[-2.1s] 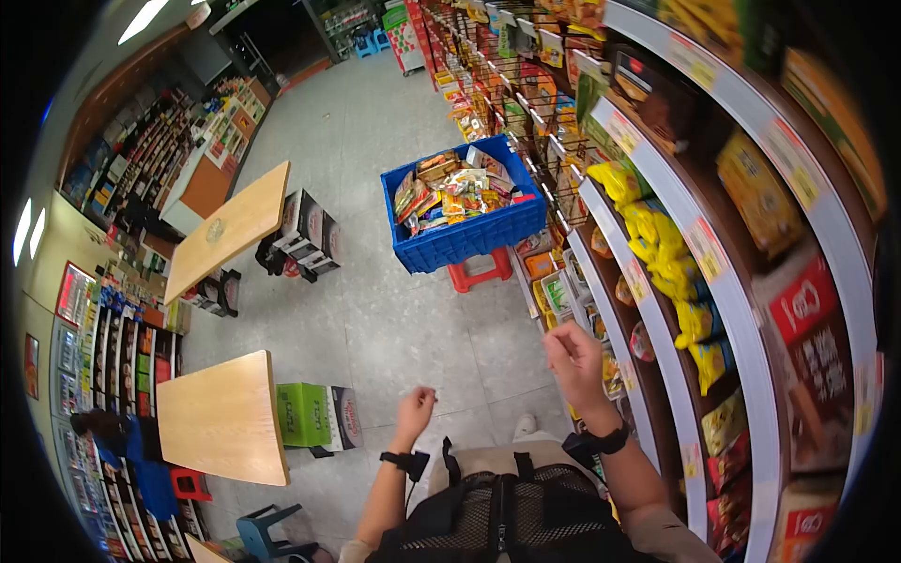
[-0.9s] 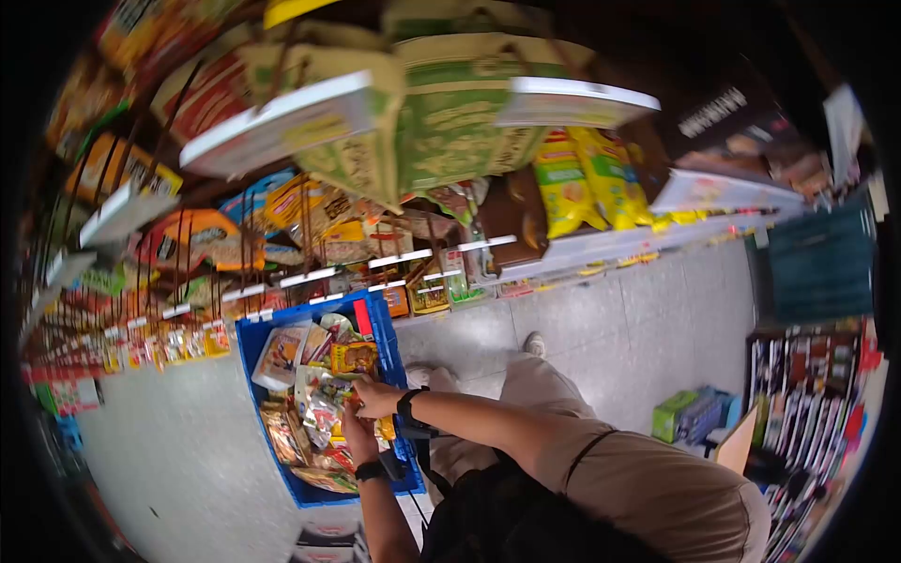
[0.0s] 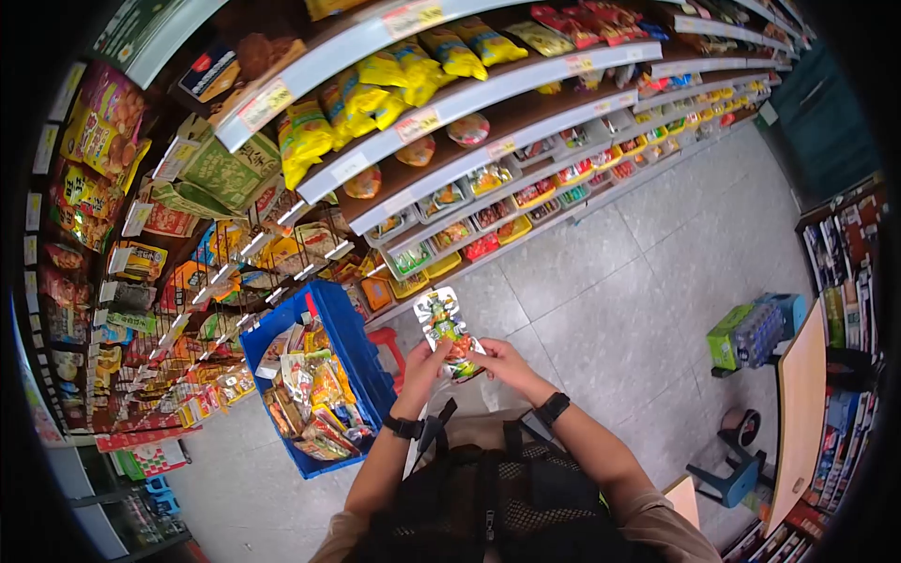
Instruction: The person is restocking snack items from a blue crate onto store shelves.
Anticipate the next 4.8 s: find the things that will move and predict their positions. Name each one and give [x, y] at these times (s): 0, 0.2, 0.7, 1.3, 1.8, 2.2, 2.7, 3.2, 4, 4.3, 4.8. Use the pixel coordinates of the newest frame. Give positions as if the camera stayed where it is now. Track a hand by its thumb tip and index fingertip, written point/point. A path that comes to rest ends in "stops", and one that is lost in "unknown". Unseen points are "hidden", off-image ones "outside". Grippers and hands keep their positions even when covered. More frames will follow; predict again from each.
silver and green snack pouch: [449, 334] [485, 343] [500, 363] [474, 377] [473, 375] [481, 376] [484, 382] [494, 381] [516, 368] [540, 345] [621, 215]
left hand: [447, 338]/[452, 341] [482, 346]/[484, 349] [497, 362]/[499, 362] [469, 377]/[473, 374] [472, 376]/[474, 372] [477, 373]/[481, 372] [474, 368]/[481, 375] [485, 368]/[488, 379] [507, 357]/[510, 362] [535, 334]/[535, 341] [614, 206]/[612, 217]
right hand: [470, 352]/[465, 353] [505, 362]/[498, 363] [519, 372]/[505, 375] [495, 383]/[484, 388] [493, 381]/[484, 389] [498, 383]/[486, 388] [502, 387]/[489, 391] [510, 383]/[501, 397] [532, 371]/[519, 385] [553, 349]/[537, 362] [640, 245]/[632, 250]

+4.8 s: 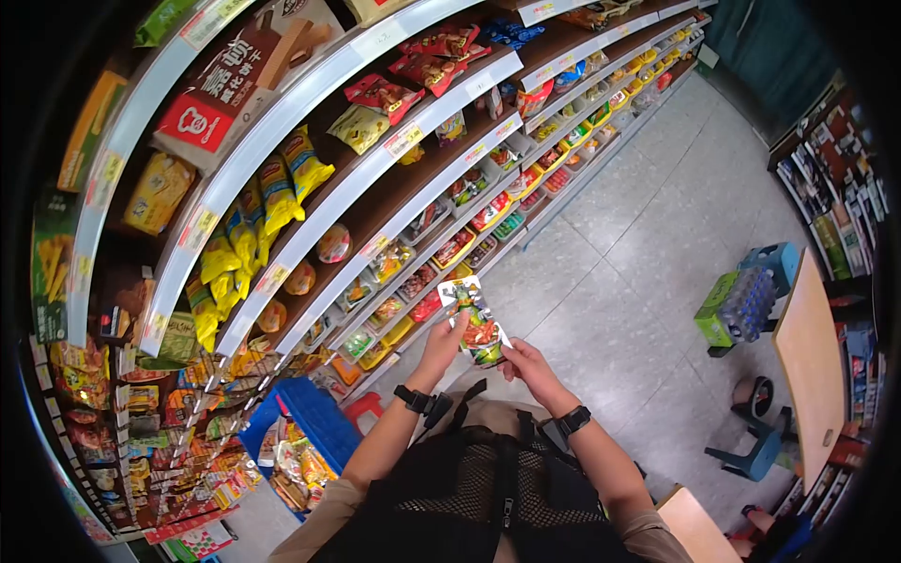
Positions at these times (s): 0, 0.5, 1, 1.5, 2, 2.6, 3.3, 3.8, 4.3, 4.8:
silver and green snack pouch: [474, 321] [497, 230] [492, 187] hidden hidden [487, 186] [470, 204] [452, 200] [452, 208] [451, 214]
left hand: [466, 311]/[475, 315] [496, 242]/[498, 229] [491, 195]/[484, 194] [467, 245]/[464, 244] [531, 483]/[528, 484] [441, 380]/[447, 375] [444, 330]/[455, 330] [432, 215]/[468, 201] [424, 218]/[461, 198] [424, 229]/[460, 206]
right hand: [505, 345]/[499, 350] [527, 249]/[522, 242] [520, 190]/[513, 189] [502, 202]/[496, 195] [489, 199]/[488, 201] [486, 201]/[482, 196] [479, 210]/[468, 202] [510, 209]/[500, 210] [499, 203]/[505, 206] [499, 211]/[505, 214]

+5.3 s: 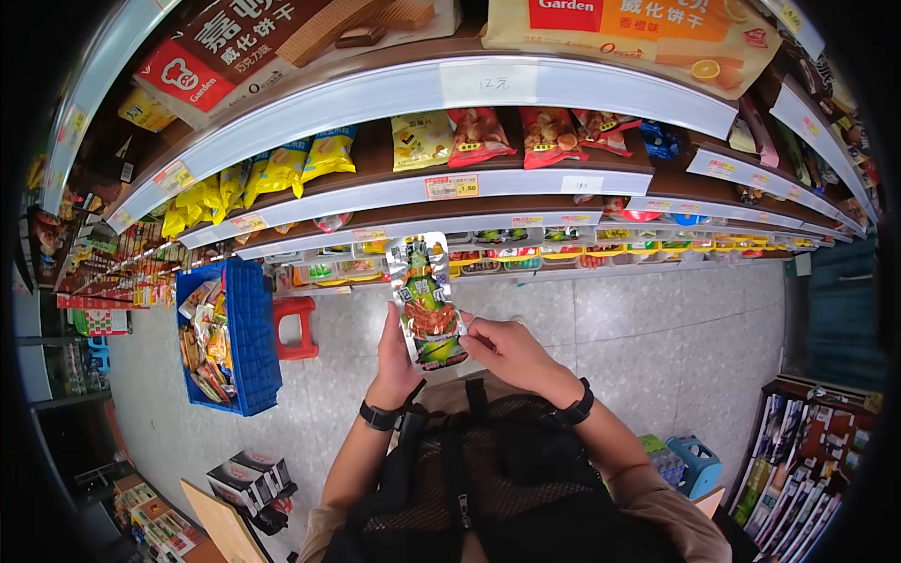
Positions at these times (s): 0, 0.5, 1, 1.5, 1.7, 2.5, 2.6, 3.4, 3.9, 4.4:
silver and green snack pouch: [427, 301] [424, 302] [428, 293] [505, 280] [527, 289] hidden hidden hidden hidden hidden
left hand: [387, 298]/[443, 295] [383, 301]/[439, 299] [395, 290]/[442, 289] [476, 274]/[503, 278] [520, 282]/[534, 289] [398, 399]/[405, 399] [386, 443]/[392, 443] [285, 472]/[290, 467] [201, 423]/[206, 420] [187, 364]/[193, 359]
right hand: [469, 339]/[478, 342] [466, 341]/[473, 343] [471, 332]/[478, 333] [539, 318]/[534, 307] [560, 301]/[554, 295] [576, 340]/[575, 340] [618, 385]/[618, 381] [250, 378]/[253, 378] [197, 362]/[200, 362] [187, 345]/[190, 346]

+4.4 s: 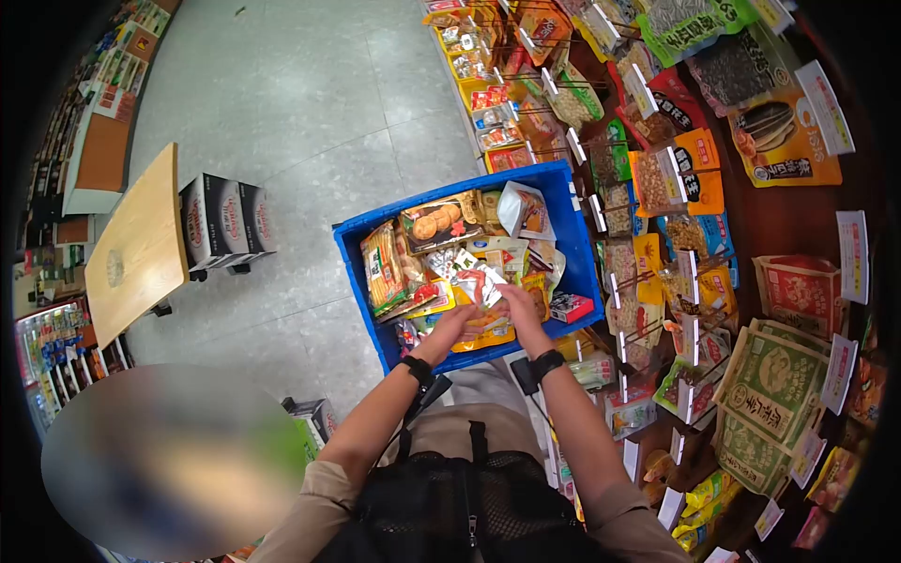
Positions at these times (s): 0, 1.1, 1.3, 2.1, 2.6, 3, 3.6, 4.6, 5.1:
white foil pouch with red picture: [481, 287] [536, 496] [554, 530] [576, 550] [617, 518] hidden hidden hidden hidden
yellow snack pouch with red label: [481, 318] [481, 318] [481, 318] [481, 318] [481, 318] [481, 318] [481, 318] [477, 290] [485, 285]
left hand: [470, 303]/[480, 308] [527, 544]/[536, 534] outside/[548, 561] outside [630, 533]/[623, 528] [582, 475]/[571, 475] [460, 483]/[457, 477] [458, 325]/[456, 319] [486, 308]/[487, 316]
right hand: [503, 285]/[496, 283] [517, 561]/[516, 556] outside outside [616, 537]/[621, 534] [510, 534]/[509, 534] [489, 534]/[486, 531] [499, 331]/[512, 313] [501, 337]/[506, 325]

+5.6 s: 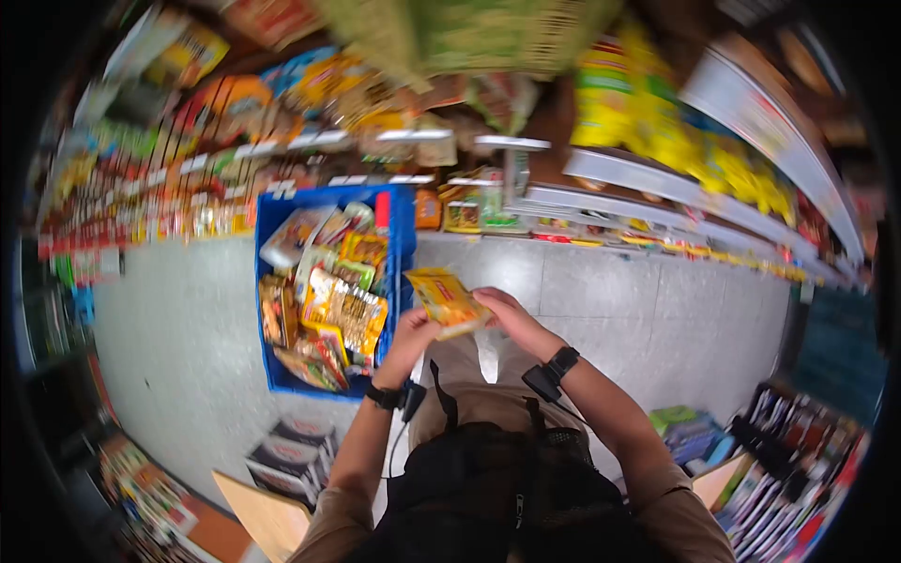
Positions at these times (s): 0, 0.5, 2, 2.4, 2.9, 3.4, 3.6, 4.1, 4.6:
yellow snack pouch with red label: [448, 301] [687, 352] [794, 391] [810, 400] [817, 385] [837, 358] [837, 352] [845, 338] [843, 314]
left hand: [443, 324]/[453, 315] [738, 372]/[732, 365] [818, 396]/[816, 396] [826, 409]/[825, 406] [832, 389]/[831, 387] [849, 358]/[849, 357] [849, 351]/[849, 350] [856, 342]/[855, 340] [855, 316]/[853, 314]
right hand: [481, 296]/[474, 294] [740, 385]/[735, 372] [814, 401]/[811, 398] [824, 412]/[822, 412] [831, 394]/[829, 394] [849, 363]/[847, 364] [849, 357]/[848, 357] [855, 344]/[854, 344] [852, 324]/[850, 324]

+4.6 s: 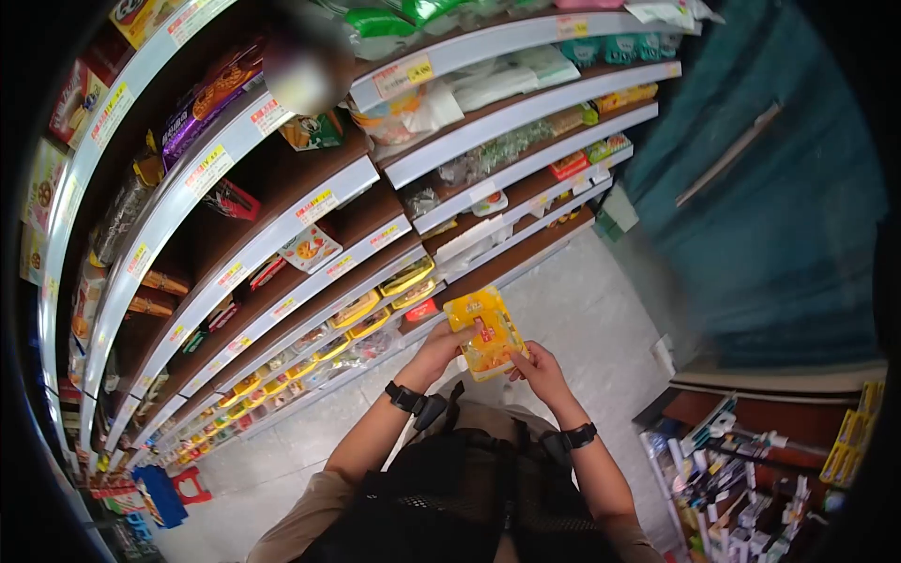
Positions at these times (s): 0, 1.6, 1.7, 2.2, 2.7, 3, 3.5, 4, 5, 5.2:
left hand: [475, 322]/[481, 317] [557, 481]/[556, 480] [568, 498]/[568, 493] [410, 521]/[411, 515] [406, 556]/[408, 552] [331, 558]/[333, 553] [286, 560]/[288, 557] [218, 554]/[219, 551] [182, 549]/[183, 548] [160, 537]/[161, 535]
right hand: [511, 353]/[508, 353] [480, 297]/[484, 300] [475, 320]/[479, 321] [423, 389]/[428, 389] [324, 416]/[327, 416] [239, 459]/[243, 459] [223, 466]/[224, 466] [197, 480]/[198, 480] [155, 495]/[157, 496] [147, 499]/[148, 500]

